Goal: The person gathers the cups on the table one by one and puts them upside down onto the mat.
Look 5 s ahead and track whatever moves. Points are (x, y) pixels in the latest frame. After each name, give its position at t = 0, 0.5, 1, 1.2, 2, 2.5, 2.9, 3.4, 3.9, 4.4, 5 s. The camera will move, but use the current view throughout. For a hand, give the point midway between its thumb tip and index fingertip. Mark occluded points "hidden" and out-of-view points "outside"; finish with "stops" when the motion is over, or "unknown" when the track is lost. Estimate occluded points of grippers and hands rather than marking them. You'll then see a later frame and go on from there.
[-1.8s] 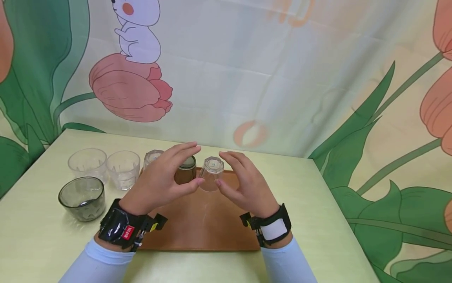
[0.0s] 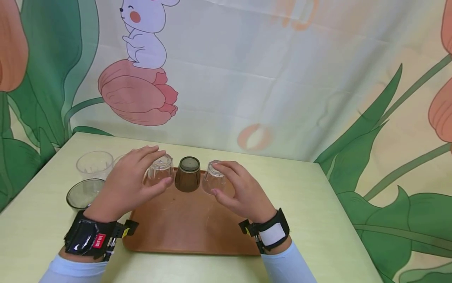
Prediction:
smoky gray glass cup: (85, 197) (85, 197) (85, 197) (85, 197) (85, 197) (85, 197) (85, 197) (99, 199) (100, 198) (108, 190) (113, 191)
left hand: (170, 163) (157, 166) (143, 170) (139, 172) (123, 178) (120, 182) (120, 183) (120, 184) (120, 183) (127, 177) (132, 176)

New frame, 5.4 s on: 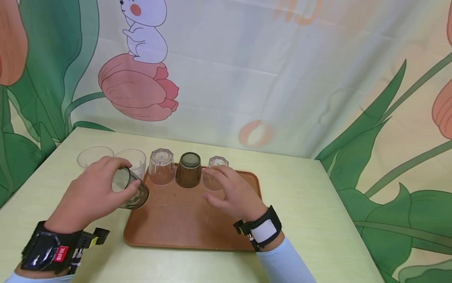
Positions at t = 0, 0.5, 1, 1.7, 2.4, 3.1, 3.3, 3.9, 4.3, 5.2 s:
smoky gray glass cup: (127, 188) (136, 185) (151, 182) (176, 182) (189, 185) (193, 186) (193, 185) (192, 184) (193, 184) (196, 184)
left hand: (140, 171) (146, 169) (156, 167) (175, 171) (186, 174) (187, 174) (187, 173) (184, 171) (186, 173) (181, 171)

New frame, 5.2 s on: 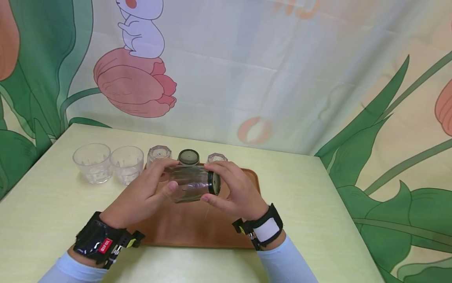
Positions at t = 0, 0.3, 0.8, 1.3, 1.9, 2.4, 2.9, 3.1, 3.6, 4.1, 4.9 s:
smoky gray glass cup: (194, 182) (197, 182) (198, 183) (199, 183) (199, 182) (202, 178) (206, 179) (206, 180) (211, 184) (212, 188) (211, 194)
left hand: (179, 169) (169, 167) (156, 176) (150, 183) (148, 189) stops
right hand: (201, 178) (203, 177) (203, 177) (204, 176) (203, 176) (206, 173) (207, 172) (208, 172) (210, 174) (208, 176) (204, 180)

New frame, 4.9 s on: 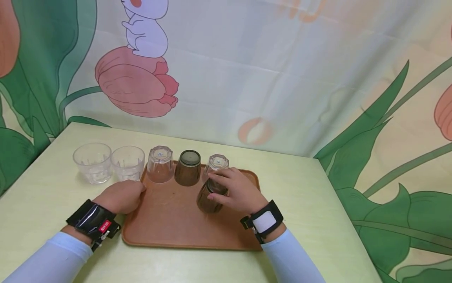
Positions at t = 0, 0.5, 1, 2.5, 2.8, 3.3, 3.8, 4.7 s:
left hand: (147, 192) (147, 192) (147, 191) (149, 190) (153, 184) (175, 169) (190, 159) (193, 160)
right hand: (206, 181) (205, 181) (206, 180) (211, 170) (213, 169) (215, 167) stops

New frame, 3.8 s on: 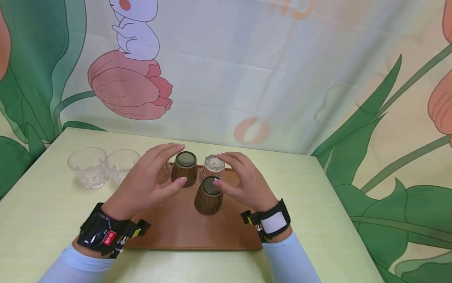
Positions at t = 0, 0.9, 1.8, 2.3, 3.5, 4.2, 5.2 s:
left hand: (184, 161) (187, 162) (183, 159) (180, 156) (158, 155) (148, 155) (144, 156)
right hand: (213, 166) (211, 167) (211, 167) (209, 168) (198, 177) (193, 182) (192, 183)

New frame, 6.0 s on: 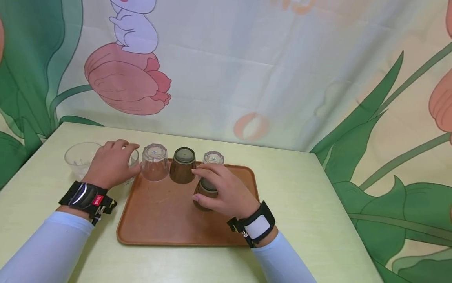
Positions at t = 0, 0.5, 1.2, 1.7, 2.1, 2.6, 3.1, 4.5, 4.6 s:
clear faceted glass cup: (125, 164) (125, 165) (121, 166) (125, 166) (133, 166) (148, 168) (162, 169) (195, 173) (197, 173)
left hand: (144, 154) (144, 155) (141, 155) (143, 153) (149, 153) (163, 154) (173, 155) (200, 162) (201, 162)

